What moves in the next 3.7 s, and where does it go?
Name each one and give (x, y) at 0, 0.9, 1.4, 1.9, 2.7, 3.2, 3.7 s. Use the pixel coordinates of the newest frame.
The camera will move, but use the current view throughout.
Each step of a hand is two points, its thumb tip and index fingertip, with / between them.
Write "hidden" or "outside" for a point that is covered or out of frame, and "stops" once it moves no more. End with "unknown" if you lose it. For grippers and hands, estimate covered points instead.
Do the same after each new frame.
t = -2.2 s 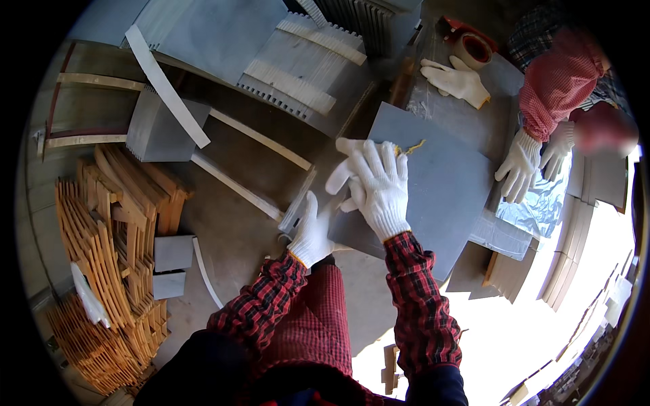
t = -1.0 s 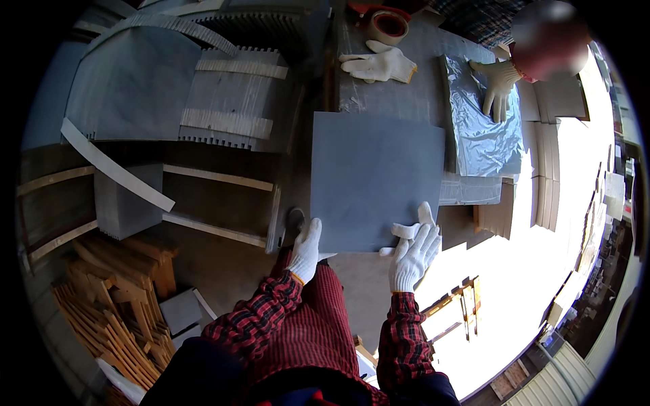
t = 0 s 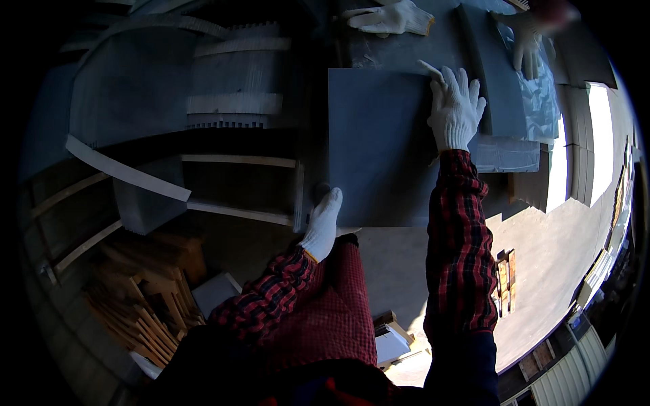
gray square stone tile: (391, 147) (401, 147) (390, 148) (424, 193) (466, 243) (474, 258) (547, 272)
loose white work glove with yellow cuff: (435, 79) (352, 199) (510, 188) (410, 69) stops
left hand: (335, 190)/(346, 193) (332, 179)/(342, 189) (326, 187)/(333, 190) (364, 248)/(371, 242) (353, 272)/(352, 225) (364, 271)/(434, 244) (509, 122)/(470, 94)
right hand: (429, 89)/(440, 72) (360, 214)/(364, 204) (515, 204)/(516, 196) (455, 157)/(461, 117) (521, 261)/(540, 210) (519, 262)/(520, 235) (551, 304)/(554, 295)

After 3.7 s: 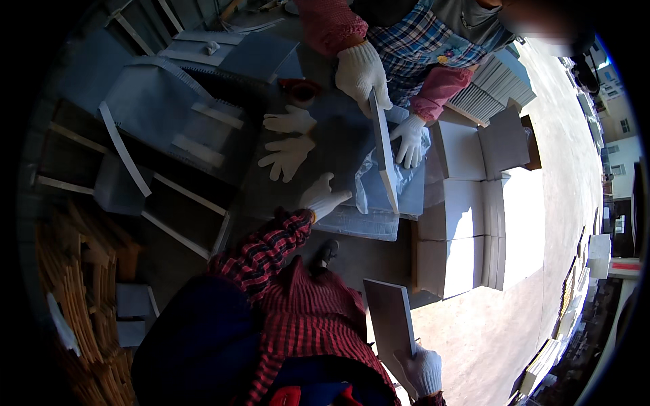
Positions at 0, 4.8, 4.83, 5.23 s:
gray square stone tile: (391, 325) (466, 185) (466, 178) (410, 189)
left hand: (350, 195)/(330, 177) (334, 209)/(322, 194) (337, 210)/(323, 194) (328, 185)/(352, 186)
right hand: (396, 355)/(405, 351) (506, 214)/(511, 211) (505, 208)/(511, 207) (452, 212)/(463, 208)

